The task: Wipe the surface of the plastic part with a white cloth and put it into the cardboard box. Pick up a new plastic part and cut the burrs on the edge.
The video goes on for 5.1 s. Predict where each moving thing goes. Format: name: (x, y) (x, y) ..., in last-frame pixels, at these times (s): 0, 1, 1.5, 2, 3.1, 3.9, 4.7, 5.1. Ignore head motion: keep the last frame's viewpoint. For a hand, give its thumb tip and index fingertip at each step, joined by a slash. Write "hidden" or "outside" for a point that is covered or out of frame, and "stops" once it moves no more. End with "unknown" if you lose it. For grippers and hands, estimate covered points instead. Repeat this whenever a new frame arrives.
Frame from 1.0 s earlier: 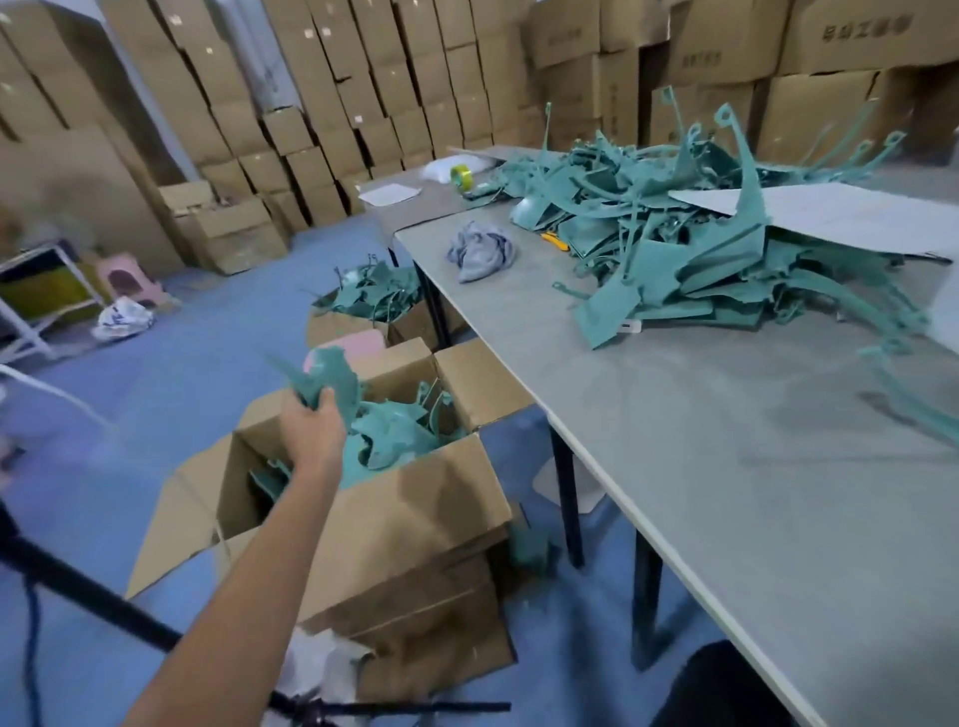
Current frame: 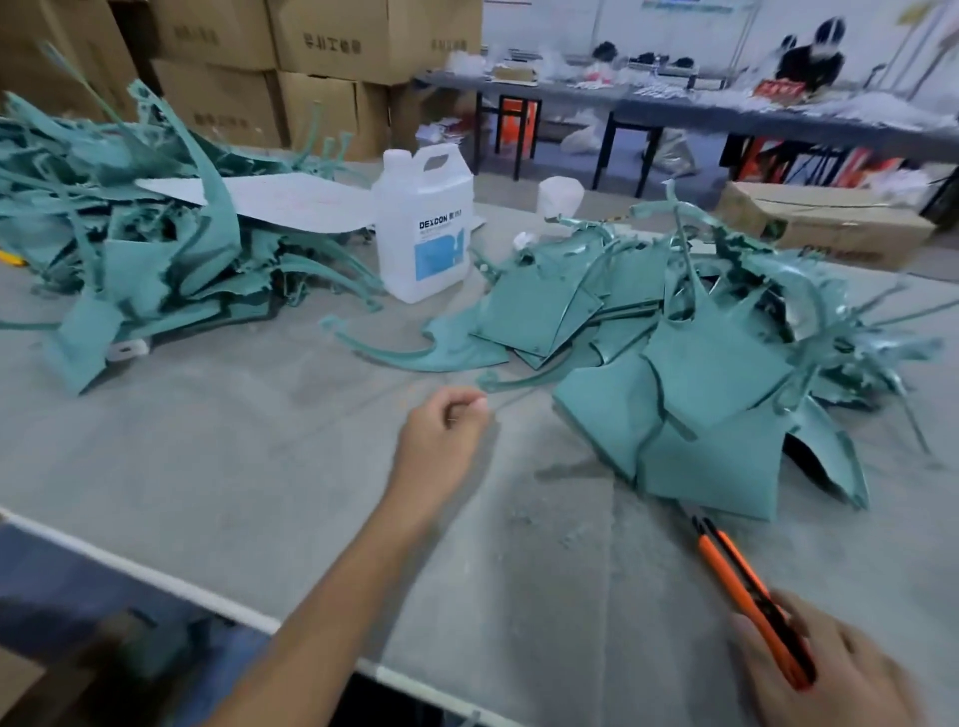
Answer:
orange and black utility knife: (749, 597) (757, 601) (765, 602) (758, 603) (799, 599) (814, 597) (610, 574) (630, 569)
teal plastic part with a long arm: (712, 364) (404, 254) (336, 311) (379, 396) (404, 394) stops
teal plastic part with a long arm: hidden (563, 343) (452, 449) (466, 443) (475, 490) (432, 387) (479, 463) (498, 455)
left hand: (484, 405)/(485, 401) (371, 252)/(354, 251) (309, 334)/(274, 325) (372, 381)/(356, 380) (438, 466)/(420, 494) (425, 409)/(411, 414) (484, 476)/(496, 427) (468, 496)/(503, 422)
right hand: (731, 623)/(755, 611) (760, 628)/(775, 614) (759, 644)/(786, 608) (758, 646)/(781, 611) (773, 635)/(821, 597) (797, 635)/(830, 603) (627, 652)/(633, 530) (656, 611)/(648, 511)

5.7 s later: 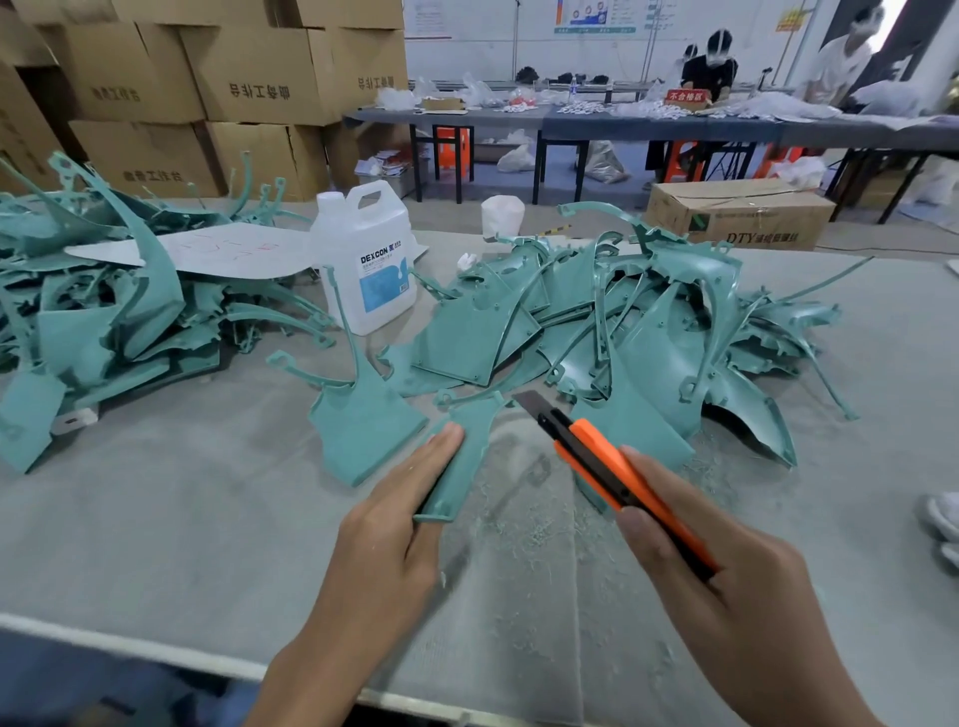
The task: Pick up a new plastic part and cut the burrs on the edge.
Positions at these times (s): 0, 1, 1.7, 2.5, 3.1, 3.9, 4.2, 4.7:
orange and black utility knife: (614, 477) (557, 490) (589, 533) (511, 520) (541, 522) (554, 551) (544, 550) (543, 554)
teal plastic part with a long arm: (458, 460) (441, 483) (443, 557) (484, 553) (509, 554) (535, 575) (534, 577) (498, 590)
left hand: (431, 505)/(457, 427) (447, 497)/(457, 436) (445, 584)/(471, 670) (504, 626)/(502, 597) (527, 612)/(521, 572) (480, 533)/(463, 555) (480, 533)/(465, 557) (459, 525)/(457, 516)
right hand: (622, 519)/(626, 446) (589, 534)/(579, 456) (595, 575)/(581, 528) (510, 544)/(507, 511) (541, 545)/(542, 516) (552, 576)/(556, 526) (547, 577)/(547, 531) (553, 582)/(557, 523)

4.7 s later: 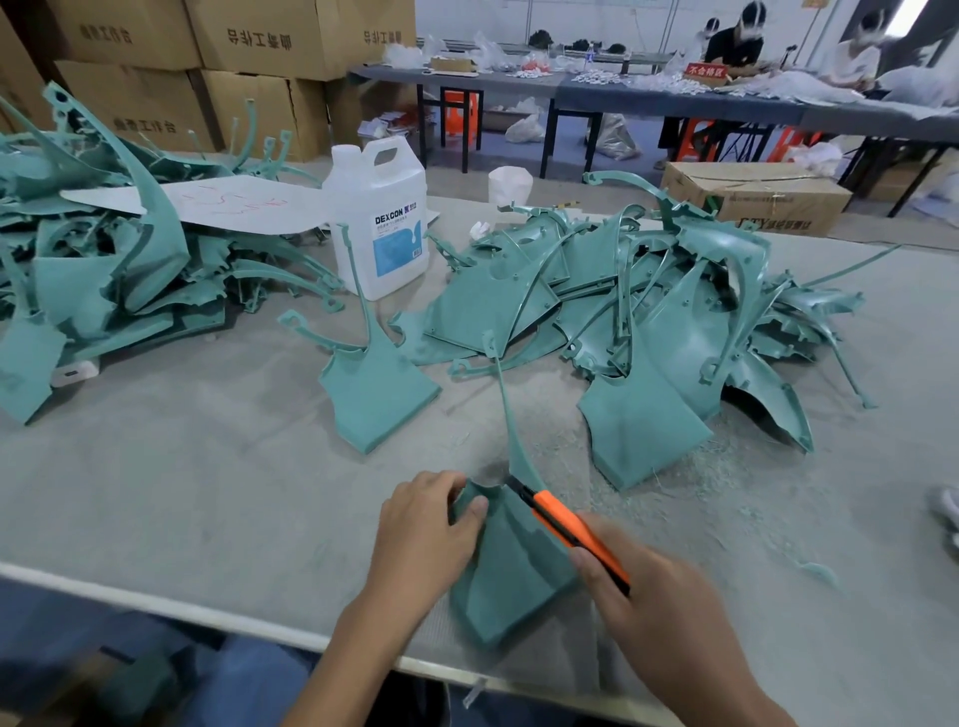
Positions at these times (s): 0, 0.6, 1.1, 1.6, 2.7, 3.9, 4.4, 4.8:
orange and black utility knife: (566, 528) (570, 512) (577, 522) (584, 494) (636, 448) (633, 506) (634, 504) (593, 514)
teal plastic part with a long arm: (511, 561) (511, 560) (444, 571) (446, 570) (452, 569) (362, 554) (323, 504) (351, 458)
left hand: (475, 496)/(472, 487) (479, 493)/(473, 494) (441, 481)/(461, 471) (446, 488)/(451, 482) (444, 487)/(447, 480) (366, 470)/(391, 456) (508, 467)/(504, 468) (498, 483)/(508, 470)
right hand: (575, 555)/(582, 497) (571, 545)/(573, 483) (585, 556)/(575, 518) (587, 520)/(572, 486) (650, 476)/(646, 433) (637, 555)/(632, 510) (623, 538)/(629, 509) (591, 549)/(597, 501)

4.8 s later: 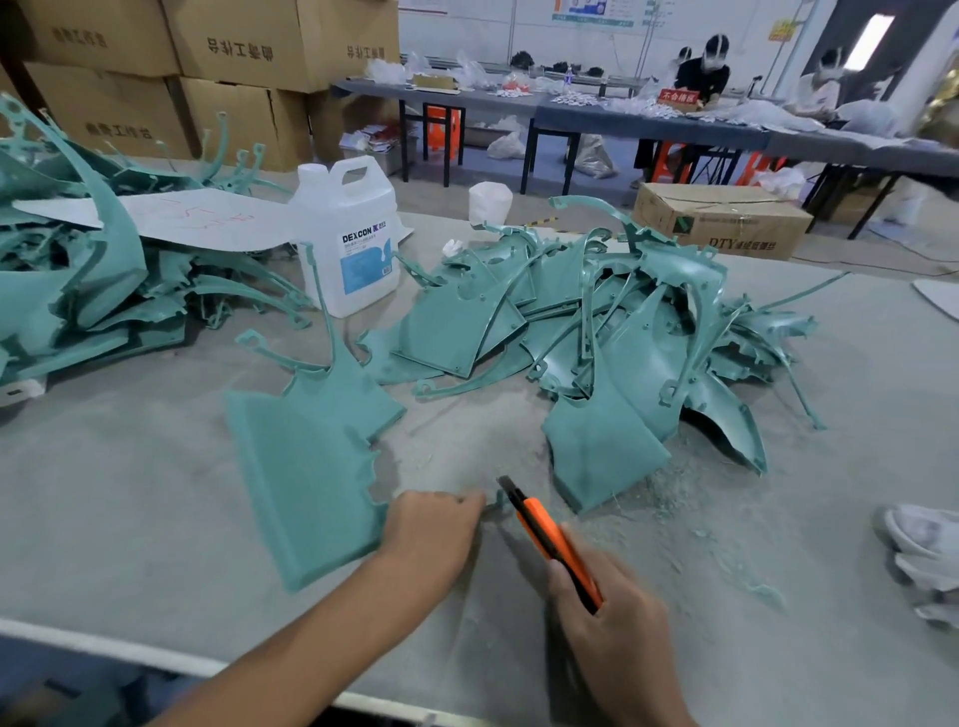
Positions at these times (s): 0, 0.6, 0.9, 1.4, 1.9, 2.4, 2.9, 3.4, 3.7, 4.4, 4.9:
orange and black utility knife: (550, 540) (568, 536) (555, 538) (565, 538) (579, 528) (586, 530) (587, 531) (590, 531) (590, 528) (512, 549) (554, 488)
teal plastic part with a long arm: (307, 483) (306, 500) (306, 498) (290, 512) (283, 507) (373, 513) (382, 503) (426, 494) (407, 524) (423, 466) (413, 483)
left hand: (459, 507)/(470, 493) (457, 509)/(468, 498) (453, 510)/(468, 498) (452, 522)/(459, 509) (476, 471)/(469, 477) (438, 459)/(396, 458) (400, 559)/(381, 455) (448, 506)/(438, 492) (379, 567)/(410, 511) (419, 479)/(404, 462) (425, 506)/(378, 552)
right hand: (547, 576)/(554, 526) (565, 562)/(573, 520) (556, 565)/(566, 521) (569, 559)/(569, 519) (577, 549)/(584, 513) (585, 553)/(591, 514) (585, 557)/(594, 515) (590, 556)/(596, 520) (584, 556)/(596, 518) (524, 615)/(522, 550) (556, 521)/(548, 479)

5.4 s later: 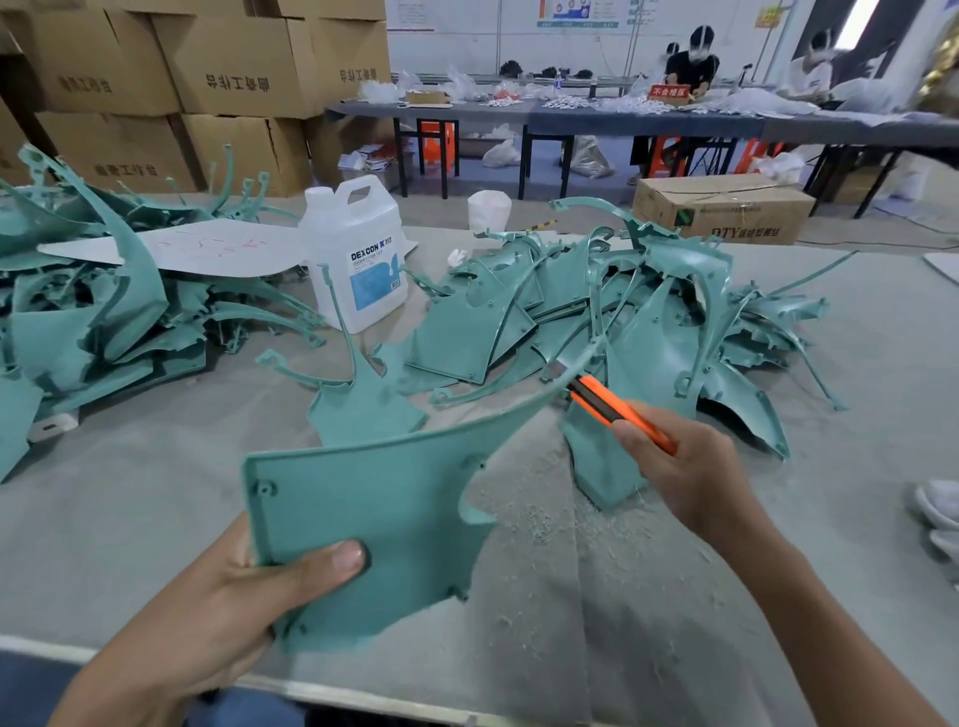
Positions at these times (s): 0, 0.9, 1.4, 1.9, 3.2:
orange and black utility knife: (614, 411) (525, 500) (617, 372) (574, 451) (551, 421)
teal plastic part with a long arm: (375, 525) (387, 482) (372, 529) (392, 480) (444, 492)
left hand: (361, 581)/(385, 496) (395, 504)/(357, 544) (368, 600)/(384, 495) (395, 497)/(390, 510) (460, 516)/(443, 456)
right hand: (623, 427)/(619, 438) (546, 534)/(526, 492) (624, 393)/(612, 388) (588, 498)/(564, 456) (524, 474)/(547, 436)

